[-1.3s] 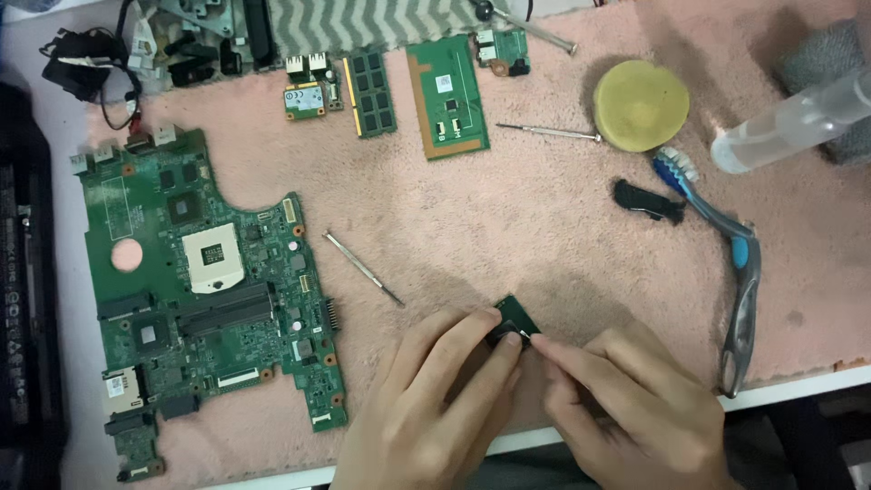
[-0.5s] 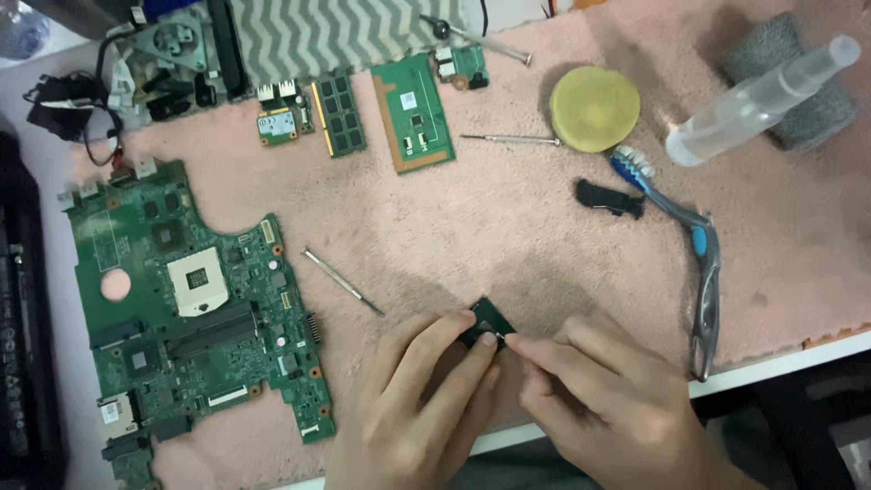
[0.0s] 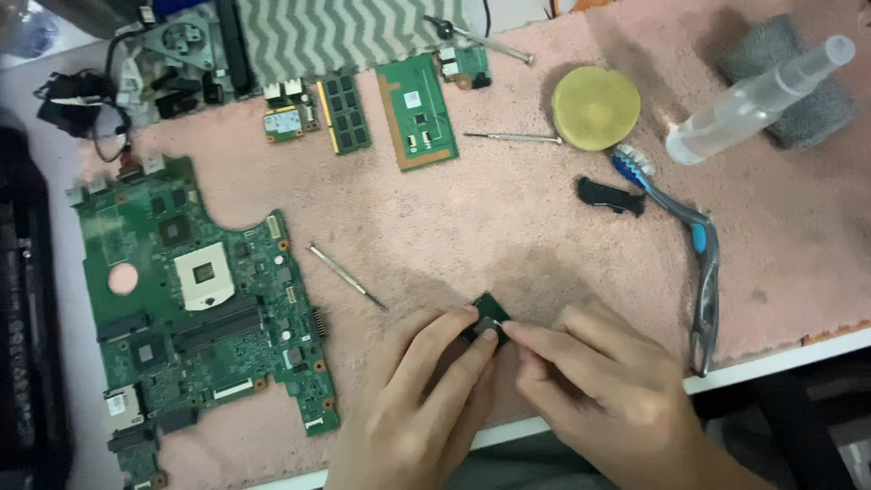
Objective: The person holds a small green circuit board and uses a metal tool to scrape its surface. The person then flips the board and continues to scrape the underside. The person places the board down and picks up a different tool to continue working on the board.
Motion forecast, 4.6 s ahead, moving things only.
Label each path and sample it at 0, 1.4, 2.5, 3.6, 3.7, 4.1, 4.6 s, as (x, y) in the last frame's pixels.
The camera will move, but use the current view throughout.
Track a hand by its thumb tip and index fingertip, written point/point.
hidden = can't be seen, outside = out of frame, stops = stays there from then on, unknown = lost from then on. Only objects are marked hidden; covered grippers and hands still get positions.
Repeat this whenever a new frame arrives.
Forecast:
small square green processor board: (487, 317) (470, 328) (470, 325) (464, 330) (465, 329) (468, 327) (477, 321)
silver precision screwdriver: (498, 324) (553, 363) (538, 358) (551, 367) (549, 366) (540, 359) (613, 324)
left hand: (488, 366)/(492, 333) (474, 351)/(455, 326) (472, 351)/(462, 346) (470, 356)/(452, 341) (469, 353)/(453, 341) (470, 352)/(457, 337) (477, 355)/(477, 322)
right hand: (532, 334)/(508, 325) (532, 345)/(507, 332) (509, 320)/(498, 320) (526, 342)/(507, 345) (529, 334)/(507, 341) (518, 335)/(503, 329) (574, 294)/(562, 282)

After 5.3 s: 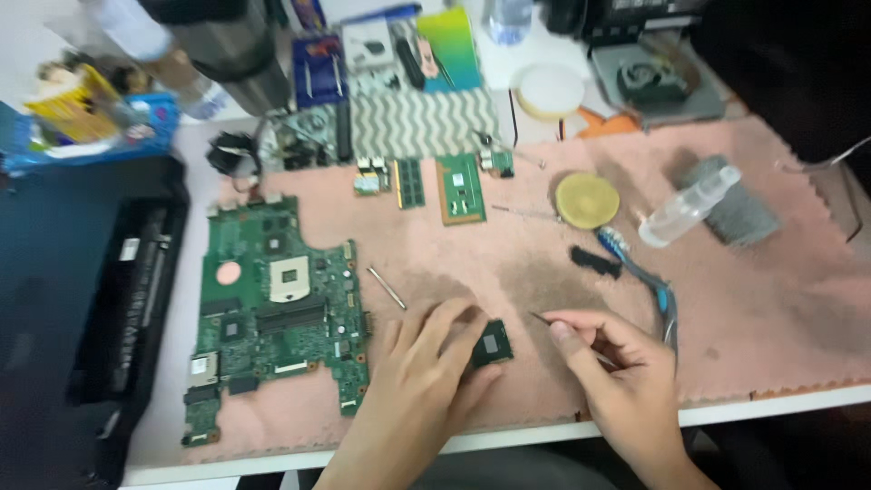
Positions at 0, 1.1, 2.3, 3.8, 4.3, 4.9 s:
small square green processor board: (490, 343) (487, 343) (515, 329) (526, 378) (531, 377) (549, 360)
silver precision screwdriver: (592, 351) (557, 309) (572, 320) (560, 346) (569, 347) (600, 356)
left hand: (501, 369)/(482, 318) (502, 358)/(493, 334) (487, 345)/(507, 308) (495, 406)/(505, 363) (499, 398)/(513, 358) (514, 386)/(529, 346)
right hand: (561, 329)/(547, 321) (570, 332)/(534, 337) (559, 361)/(544, 337) (525, 383)/(531, 352) (535, 377)/(527, 347) (534, 382)/(560, 317)

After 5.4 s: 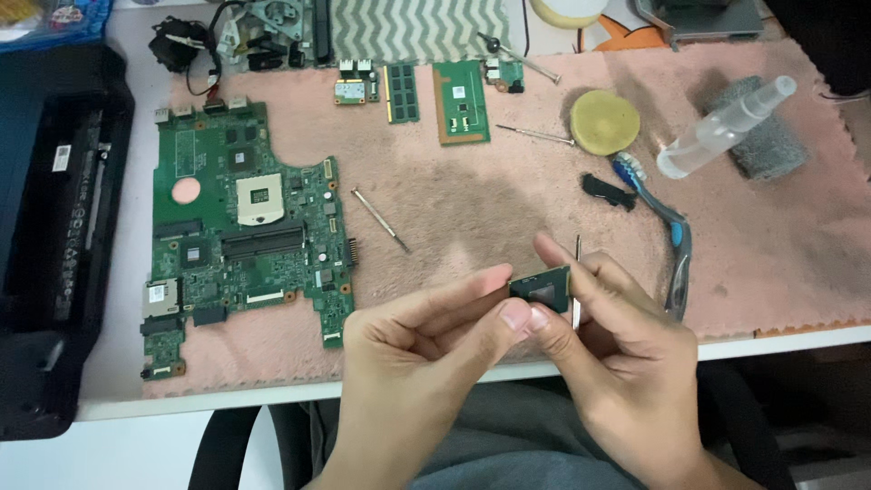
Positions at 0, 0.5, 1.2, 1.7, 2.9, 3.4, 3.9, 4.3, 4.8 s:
small square green processor board: (540, 290) (516, 291) (508, 283) (508, 291) (505, 270) (490, 261) (503, 268) (522, 260) (535, 254)
silver precision screwdriver: (577, 289) (556, 252) (546, 259) (541, 263) hidden hidden (603, 242) (636, 258) (705, 292)
left hand: (520, 325)/(509, 278) (494, 314)/(488, 275) (493, 311)/(477, 264) (506, 325)/(486, 284) (483, 292)/(480, 255) (492, 315)/(469, 241) (493, 314)/(478, 253) (507, 303)/(494, 240) (523, 302)/(507, 228)
right hand: (531, 311)/(545, 235) (549, 296)/(512, 235) (539, 292)/(518, 303) (538, 299)/(528, 310) (541, 292)/(546, 273) (526, 294)/(532, 265) (605, 255)/(586, 220) (612, 251)/(657, 177) (636, 256)/(633, 227)

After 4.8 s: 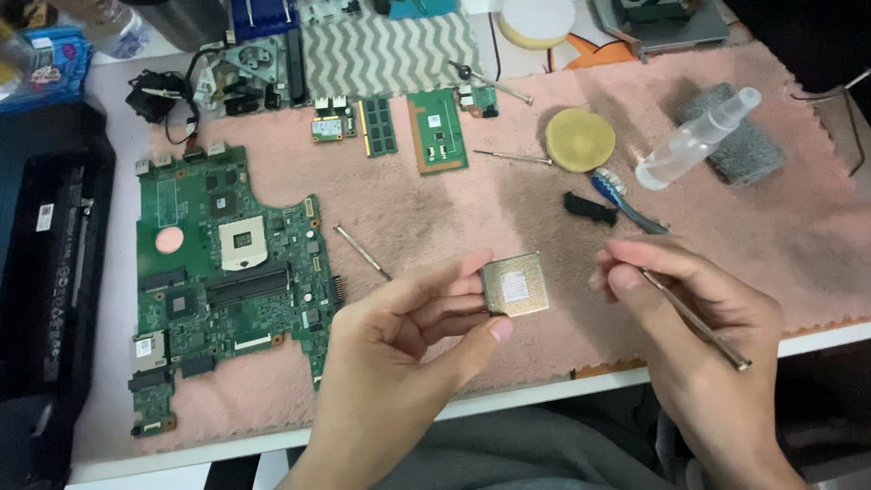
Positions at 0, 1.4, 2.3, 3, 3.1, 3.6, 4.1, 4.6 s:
small square green processor board: (514, 286) (452, 264) (447, 187) (470, 163) (468, 158) (476, 161) stops
silver precision screwdriver: (687, 313) (597, 282) (550, 155) (579, 144) (575, 151) (585, 161) stops
left hand: (506, 336)/(485, 261) (447, 282)/(468, 225) (454, 182)/(460, 163) (462, 174)/(504, 172) (457, 168)/(495, 169) (456, 170)/(485, 160) (458, 179)/(479, 176) (461, 180)/(484, 173)
right hand: (616, 279)/(611, 250) (547, 285)/(551, 278) (513, 190)/(528, 169) (530, 172)/(549, 155) (527, 176)/(541, 162) (527, 177)/(540, 168) (526, 180)/(539, 170) (527, 183)/(532, 176)

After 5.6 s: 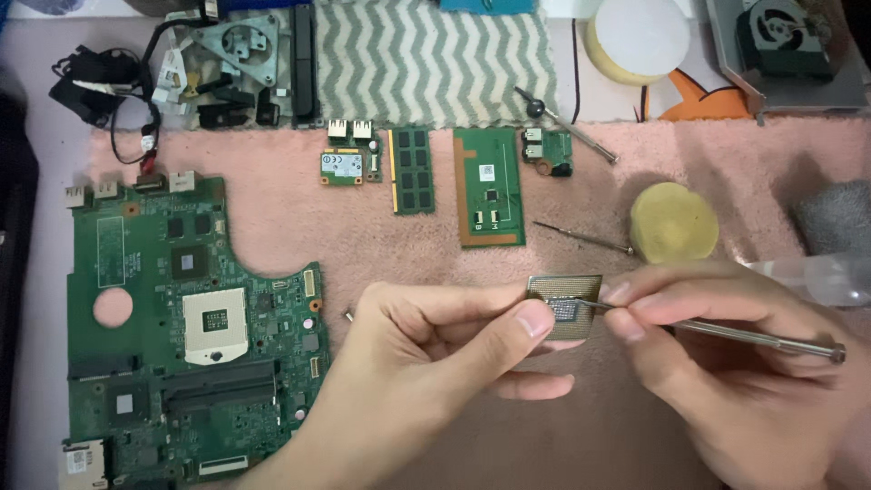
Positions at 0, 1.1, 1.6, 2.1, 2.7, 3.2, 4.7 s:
left hand: (538, 327)/(565, 321) (541, 330)/(567, 317) (536, 331)/(562, 315) (536, 330)/(557, 314) (542, 331)/(572, 304) (538, 330)/(566, 303) (539, 335)/(564, 308)
right hand: (619, 312)/(634, 316) (613, 319)/(626, 314) (613, 317)/(634, 320) (612, 317)/(633, 320) (610, 322)/(630, 321) stops

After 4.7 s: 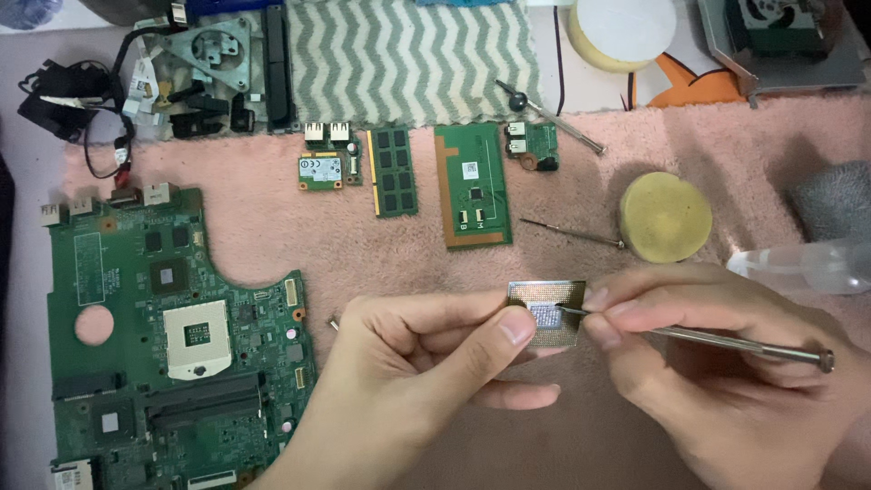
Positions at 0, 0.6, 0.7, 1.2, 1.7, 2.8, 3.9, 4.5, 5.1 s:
silver precision screwdriver: (697, 335) (695, 340) (695, 338) (698, 341) (701, 344) (700, 347) stops
left hand: (521, 337)/(548, 307) (520, 335)/(550, 312) (519, 334)/(549, 314) (523, 338)/(552, 322) (523, 338)/(551, 325) (527, 338)/(558, 322) (528, 336)/(559, 327) (523, 336)/(553, 326) (526, 338)/(557, 318)

